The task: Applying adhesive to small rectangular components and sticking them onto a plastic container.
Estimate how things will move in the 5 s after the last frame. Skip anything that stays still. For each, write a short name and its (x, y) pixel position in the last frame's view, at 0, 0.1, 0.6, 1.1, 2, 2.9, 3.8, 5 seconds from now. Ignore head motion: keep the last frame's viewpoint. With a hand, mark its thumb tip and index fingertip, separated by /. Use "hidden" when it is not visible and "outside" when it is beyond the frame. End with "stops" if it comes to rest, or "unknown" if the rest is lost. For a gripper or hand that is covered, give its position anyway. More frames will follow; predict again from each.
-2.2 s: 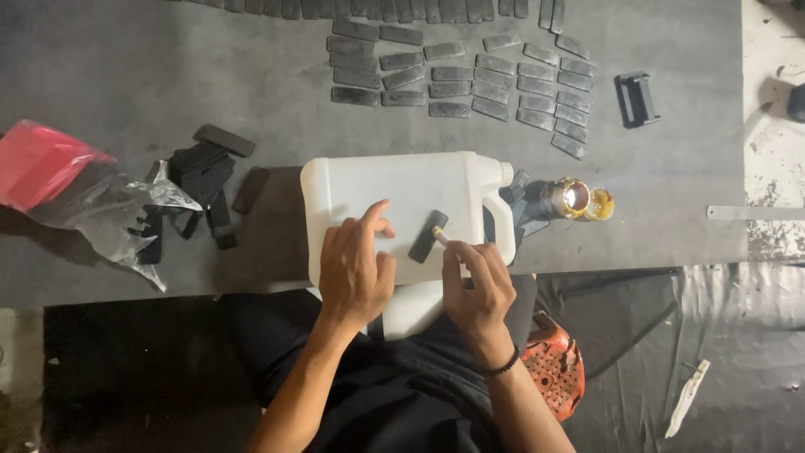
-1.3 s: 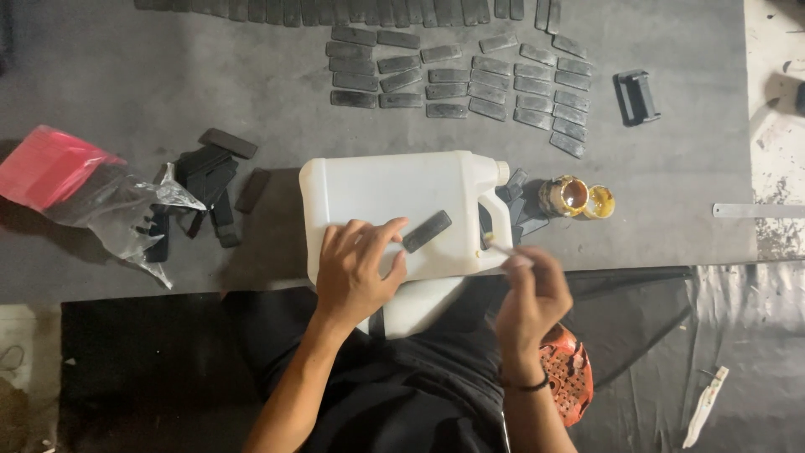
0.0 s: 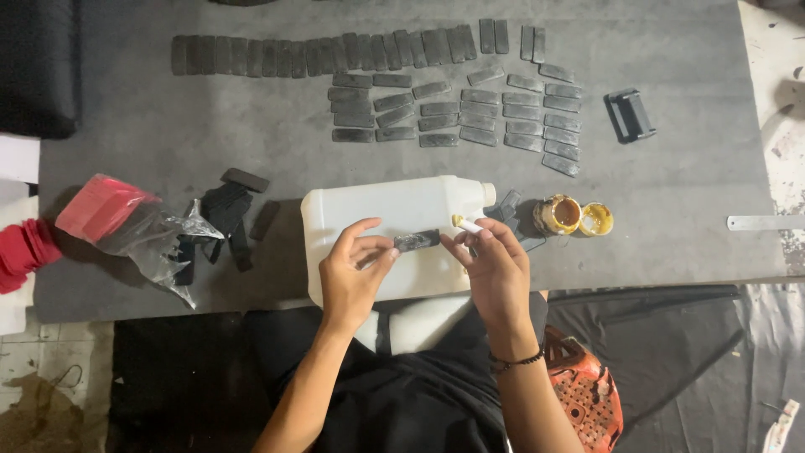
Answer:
small white glue brush: (469, 226) (468, 226) (470, 209) (470, 197) (487, 201) (486, 198) (420, 273) (463, 288)
black rectangular strip: (416, 239) (413, 238) (348, 162) (303, 87) stops
left hand: (395, 255)/(378, 221) (390, 252)/(374, 220) (323, 172)/(308, 153) (285, 96)/(272, 83) (293, 102)/(297, 103) (268, 126)/(275, 130) (253, 245)/(224, 240) (343, 212)/(349, 207)
right hand: (485, 234)/(476, 222) (484, 234)/(475, 222) (485, 214)/(477, 208) (484, 200)/(477, 198) (504, 209)/(495, 200) (501, 207)/(495, 197) (435, 279)/(429, 273) (480, 296)/(470, 286)

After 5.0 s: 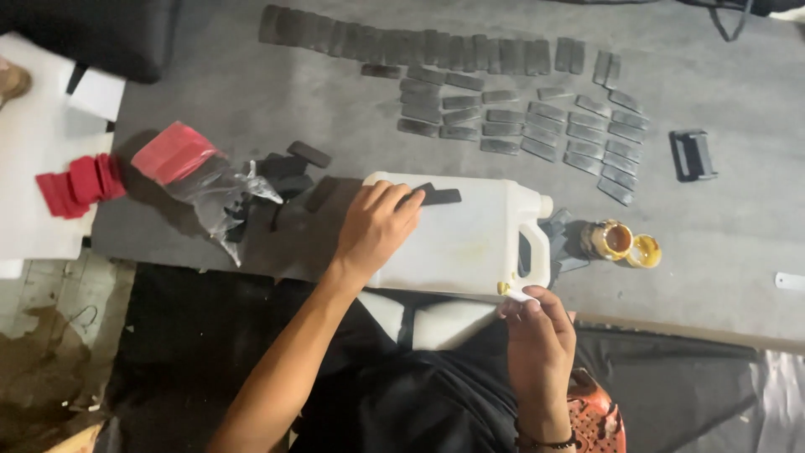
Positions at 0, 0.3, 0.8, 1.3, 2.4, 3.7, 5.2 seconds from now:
small white glue brush: (516, 294) (521, 290) (534, 287) (630, 278) (648, 248) (643, 245) (626, 259)
black rectangular strip: (439, 196) (440, 202) (463, 248) (474, 249) stops
left hand: (410, 200)/(418, 196) (418, 208)/(421, 205) (450, 257)/(445, 252) (454, 258)/(454, 246) stops
right hand: (533, 304)/(524, 293) (537, 300)/(528, 290) (550, 297)/(545, 287) (650, 289)/(638, 283) (655, 255)/(653, 247) (643, 245)/(639, 245) (647, 274)/(647, 260)

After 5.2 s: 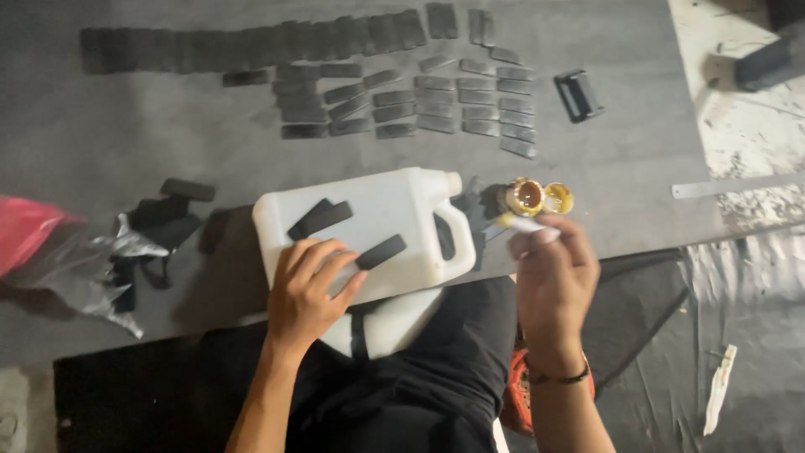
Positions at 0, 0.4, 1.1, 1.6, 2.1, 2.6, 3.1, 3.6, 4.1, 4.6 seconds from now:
small white glue brush: (525, 225) (402, 256) (393, 254) (390, 254) (404, 248) (405, 243) (409, 247) (410, 249) (396, 261) (382, 258)
right hand: (545, 236)/(543, 221) (414, 260)/(414, 250) (400, 262)/(389, 258) (394, 264)/(386, 263) (410, 257)/(401, 254) (414, 247)/(406, 246) (421, 250)/(413, 251) (422, 258)/(413, 260) (405, 272)/(396, 277) (390, 265)/(381, 266)

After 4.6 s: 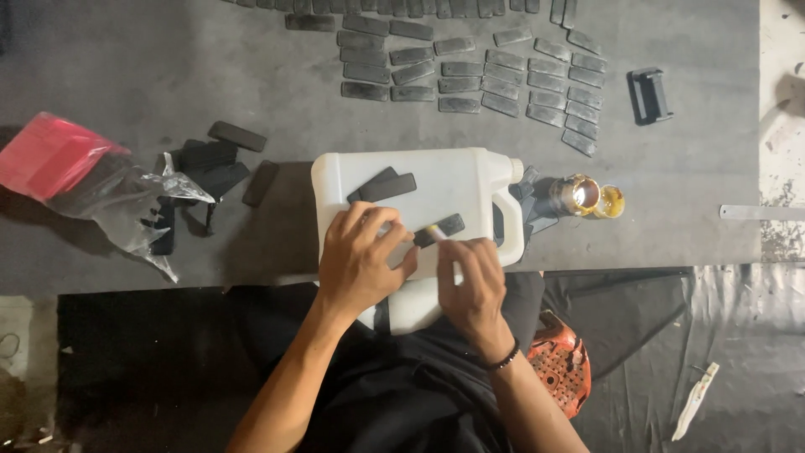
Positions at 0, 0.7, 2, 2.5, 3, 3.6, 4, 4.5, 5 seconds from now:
small white glue brush: (440, 238) (510, 255) (655, 213) (619, 235) (566, 242) (439, 236) (424, 245) (432, 241) (424, 241)
left hand: (421, 241)/(404, 241) (415, 243)/(406, 240) (415, 237)/(408, 240) (413, 237)/(412, 239) (404, 230)/(408, 231) (385, 227)/(404, 227) stops
right hand: (447, 246)/(440, 246) (525, 262)/(523, 257) (663, 224)/(663, 219) (628, 236)/(624, 233) (584, 250)/(582, 244) (445, 243)/(443, 233) (429, 248)/(424, 242) stops

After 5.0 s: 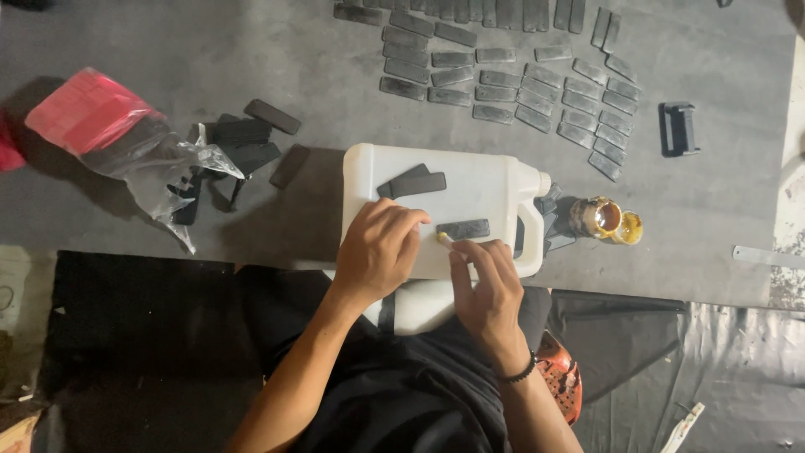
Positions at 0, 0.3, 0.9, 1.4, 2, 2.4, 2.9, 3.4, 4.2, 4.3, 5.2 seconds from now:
small white glue brush: (450, 243) (457, 244) (447, 257) (459, 268) (453, 249) (456, 250) (453, 247) (438, 246) (480, 228) stops
black rectangular strip: (463, 230) (463, 230) (457, 238) (458, 248) (449, 242) (449, 242) (449, 242) (441, 259) (463, 242) (463, 242) (457, 239)
left hand: (415, 224)/(430, 223) (416, 225)/(430, 223) (425, 237)/(435, 224) (431, 239)/(436, 224) (419, 224)/(434, 219) (405, 249)/(420, 246) (401, 260)/(420, 249) (403, 264)/(418, 253) (469, 277)/(438, 251) (483, 274)/(452, 246) (446, 252)/(445, 235)
right hand: (456, 251)/(453, 243) (472, 250)/(468, 245) (460, 268)/(456, 258) (471, 281)/(467, 271) (465, 258)/(461, 249) (466, 258)/(462, 252) (463, 252)/(457, 246) (450, 252)/(445, 247) (489, 239)/(490, 231) stops

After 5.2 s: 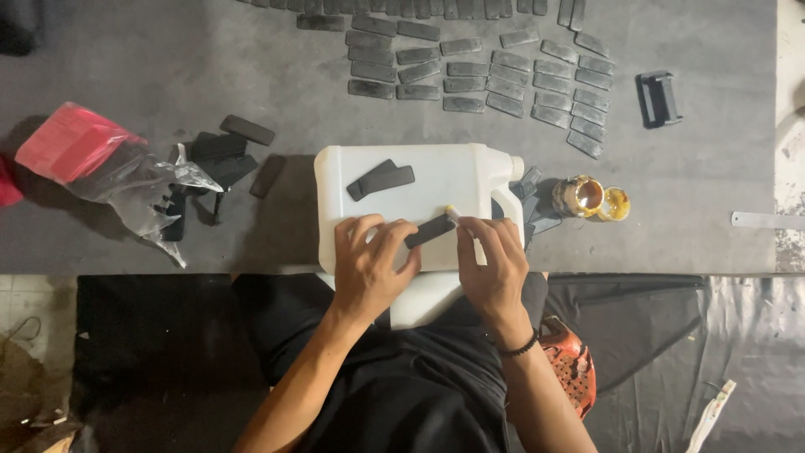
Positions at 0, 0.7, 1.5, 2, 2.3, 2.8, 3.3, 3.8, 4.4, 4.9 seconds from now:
small white glue brush: (455, 218) (440, 245) (474, 239) (456, 194) (457, 176) stops
black rectangular strip: (429, 230) (429, 231) (408, 205) (310, 51) (317, 42) (317, 39) (317, 29) (316, 49) (318, 42) (318, 41)
left hand: (421, 244)/(416, 228) (422, 245)/(415, 230) (394, 224)/(384, 209) (300, 68)/(292, 44) (304, 54)/(300, 32) (289, 43)/(298, 29) (293, 41)/(300, 30) (290, 34)/(302, 32) (292, 36)/(297, 22) (289, 41)/(293, 25)
right hand: (465, 225)/(459, 218) (444, 255)/(438, 257) (488, 248)/(485, 244) (471, 205)/(466, 200) (468, 187)/(465, 187) stops

